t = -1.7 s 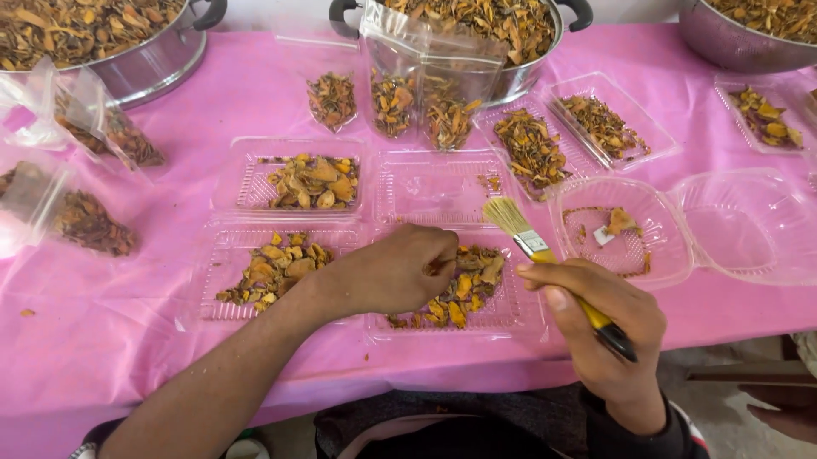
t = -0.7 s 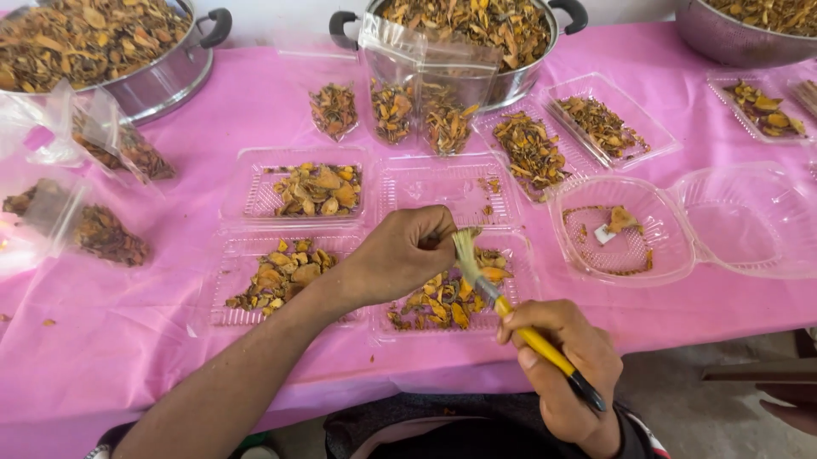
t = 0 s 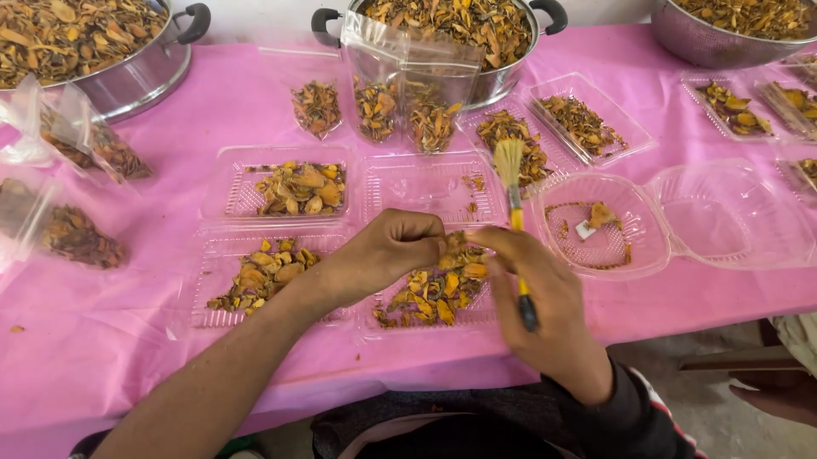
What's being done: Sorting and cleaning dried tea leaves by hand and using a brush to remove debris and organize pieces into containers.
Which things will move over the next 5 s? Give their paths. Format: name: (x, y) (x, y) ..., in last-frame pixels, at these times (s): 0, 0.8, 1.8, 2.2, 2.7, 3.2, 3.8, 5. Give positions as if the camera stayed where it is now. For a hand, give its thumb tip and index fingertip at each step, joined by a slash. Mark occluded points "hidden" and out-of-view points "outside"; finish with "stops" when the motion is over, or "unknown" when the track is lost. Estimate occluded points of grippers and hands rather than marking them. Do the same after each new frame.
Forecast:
yellow-handled paintbrush: (516, 227) (529, 220) (524, 291) (508, 319) (508, 322) (507, 214) (600, 197) (504, 201)
long brown dried slice: (454, 247) (455, 219) (451, 226) (446, 205) (444, 205) (464, 254) hidden (588, 255)
left hand: (445, 249)/(421, 263) (443, 240)/(442, 246) (443, 240)/(439, 247) (434, 212)/(423, 231) (429, 215)/(420, 230) (456, 248)/(461, 261) (460, 270)/(461, 282) (448, 247)/(443, 260)
right hand: (491, 264)/(476, 235) (526, 223)/(492, 208) (553, 311)/(515, 299) (539, 340)/(496, 308) (541, 339)/(495, 305) (480, 261)/(477, 241) (567, 239)/(559, 226) (488, 227)/(477, 226)

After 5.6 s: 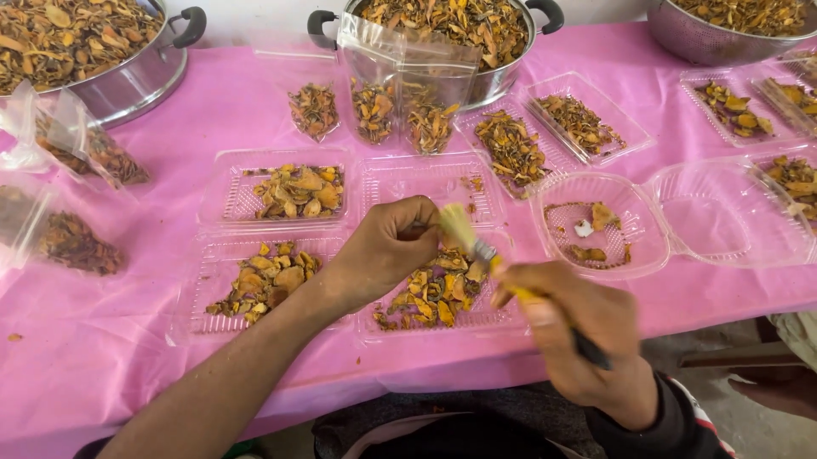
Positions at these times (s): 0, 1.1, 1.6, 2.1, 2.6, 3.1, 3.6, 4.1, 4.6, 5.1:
yellow-handled paintbrush: (517, 283) (471, 229) (489, 225) (529, 297) (528, 276) (499, 244) (623, 209) (554, 276) (526, 291) (520, 302)
orange-brown dried slice: (442, 227) (443, 232) (455, 224) (443, 223) (441, 219) (464, 238) (593, 220) hidden hidden hidden
small oval tan dried slice: hidden hidden hidden hidden hidden hidden hidden (453, 251) (446, 230) (442, 222)
left hand: (440, 236)/(444, 248) (437, 239)/(435, 249) (447, 240)/(449, 250) (439, 237)/(421, 248) (434, 232)/(418, 245) (462, 254)/(455, 266) (450, 304)/(448, 301) (451, 246)/(447, 260) (441, 220)/(435, 239) (434, 215)/(423, 233)
right hand: (536, 304)/(500, 277) (440, 258)/(447, 235) (462, 231)/(467, 226) (538, 296)/(512, 278) (544, 299)/(524, 264) (468, 254)/(473, 236) (603, 214)/(608, 217) (568, 284)/(559, 241) (540, 306)/(526, 273) (541, 312)/(507, 291)

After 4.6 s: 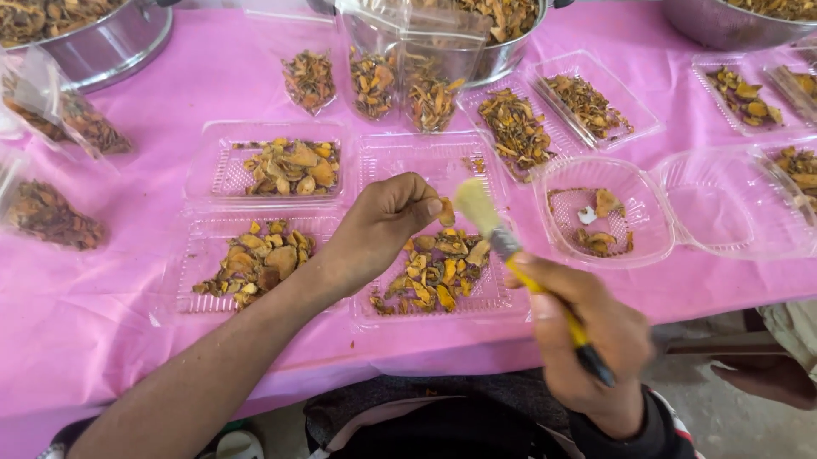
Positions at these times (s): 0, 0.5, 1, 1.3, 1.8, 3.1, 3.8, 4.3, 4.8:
yellow-handled paintbrush: (530, 278) (524, 290) (492, 197) (496, 219) (550, 291) (662, 174) (560, 213) (560, 233) (561, 255)
small oval tan dried slice: (446, 212) (442, 204) (459, 201) (451, 201) (445, 203) (604, 193) (588, 206) (578, 215) (578, 215)
left hand: (441, 201)/(434, 221) (434, 196)/(422, 214) (437, 200)/(436, 216) (436, 207)/(453, 209) (437, 206)/(431, 215) (465, 249)/(451, 260) (468, 268)/(466, 267) (448, 251)/(436, 251) (433, 220)/(426, 225)
right hand: (543, 294)/(530, 259) (546, 301)/(510, 278) (463, 207)/(460, 196) (452, 203)/(448, 213) (567, 294)/(540, 264) (612, 182)/(624, 176) (545, 237)/(529, 225) unknown

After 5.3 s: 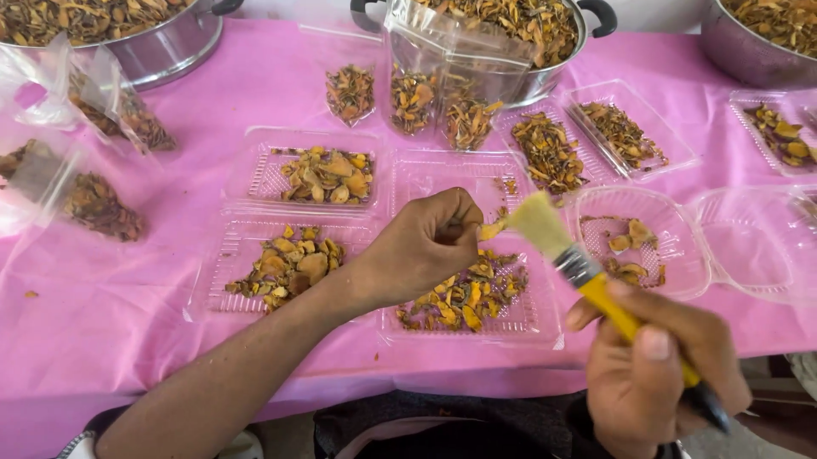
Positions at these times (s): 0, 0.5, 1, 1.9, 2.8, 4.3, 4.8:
yellow-handled paintbrush: (613, 306) (586, 277) (552, 228) (576, 295) (554, 237) (628, 293) (676, 230)
pale yellow dried slice: (492, 229) (489, 228) (509, 240) (487, 222) (493, 230) (505, 235) (620, 238)
left hand: (473, 244)/(467, 244) (468, 238)/(466, 246) (490, 231)/(487, 250) (487, 226)/(468, 245) (489, 230)/(463, 248) (491, 237)/(485, 254) (497, 302)/(499, 305)
right hand: (639, 329)/(616, 288) (608, 288)/(582, 270) (515, 237)/(514, 229) (616, 320)/(591, 282) (524, 271)/(526, 238) (615, 291)/(594, 272) (631, 235)/(637, 228)

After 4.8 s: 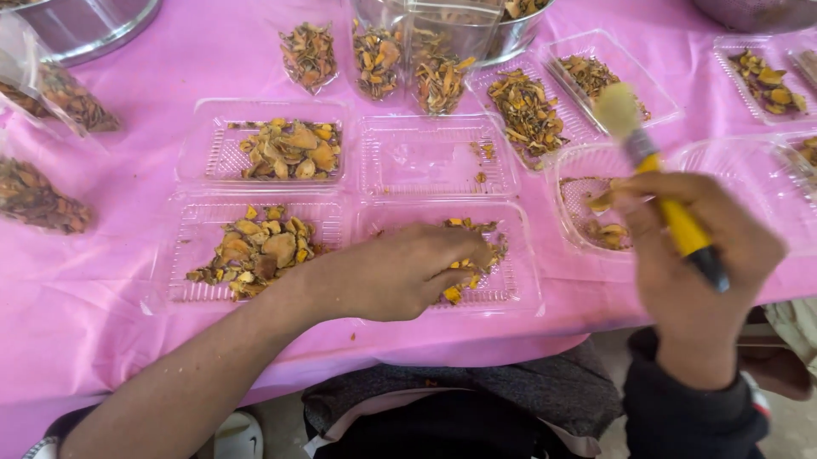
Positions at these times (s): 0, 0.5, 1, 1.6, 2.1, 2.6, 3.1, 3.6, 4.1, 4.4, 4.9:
yellow-handled paintbrush: (661, 189) (663, 214) (528, 216) (606, 241) (577, 301) (546, 220) (525, 197) (553, 199) (553, 273) (572, 226) (677, 174)
small bright orange dried slice: hidden hidden (480, 232) (465, 203) (465, 203) (466, 204) (488, 202) (460, 202) (456, 190) (464, 200) (623, 194)
left hand: (476, 275)/(478, 277) (455, 275)/(447, 287) (473, 232)/(467, 242) (456, 222)/(434, 231) (459, 222)/(441, 232) (455, 231)/(440, 235) (458, 212)/(456, 222) (457, 213)/(442, 221) (445, 204)/(431, 214) (456, 207)/(440, 222) (430, 266)/(414, 269)
right hand: (614, 196)/(620, 188) (655, 218)/(626, 216) (489, 228)/(488, 219) (607, 240)/(609, 193) (572, 291)/(548, 257) (529, 226)/(511, 214) (492, 201)/(493, 193) (542, 202)/(521, 195) (562, 286)/(547, 248) (551, 235)/(537, 205) (628, 173)/(637, 173)

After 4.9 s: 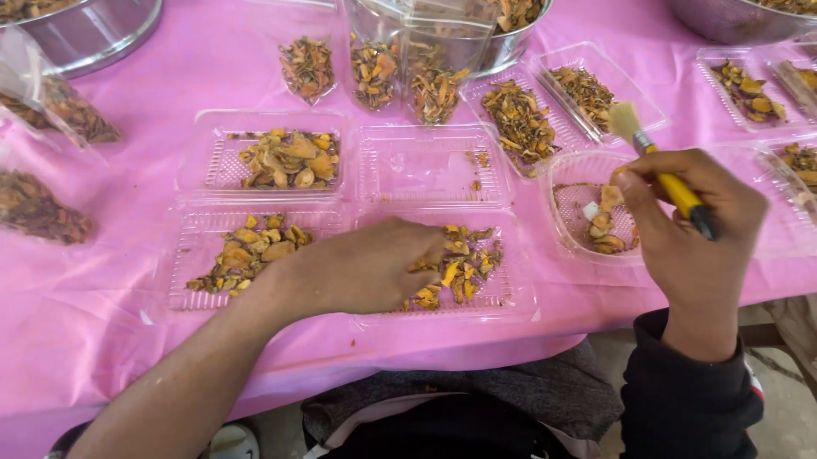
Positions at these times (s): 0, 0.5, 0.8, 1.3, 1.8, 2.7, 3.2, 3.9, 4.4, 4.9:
yellow-handled paintbrush: (664, 172) (622, 201) (529, 233) (523, 222) (543, 203) (547, 304) (503, 226) (511, 210) (505, 187) (557, 197)
small bright orange dried slice: (613, 193) (582, 206) (584, 209) (584, 209) (584, 209) (584, 209) (584, 209) (584, 209) (584, 209) hidden
small dark brown dried slice: hidden hidden hidden (470, 238) (462, 223) (449, 215) (456, 230) (472, 234) hidden hidden
left hand: (427, 267)/(412, 271) (378, 269)/(370, 278) (436, 253)/(411, 264) (456, 240)/(445, 248) (440, 248)/(431, 248) (433, 242)/(417, 239) (451, 235)/(440, 249) (462, 237)/(447, 247) (442, 242)/(433, 239) (451, 230)/(450, 249)
right hand: (617, 173)/(625, 172) (600, 206)/(589, 198) (507, 247)/(495, 236) (483, 229)/(487, 223) (529, 218)/(515, 202) (547, 314)/(531, 270) (471, 245)/(469, 222) (485, 223)/(476, 222) (472, 249)/(459, 230) (492, 235)/(492, 235)

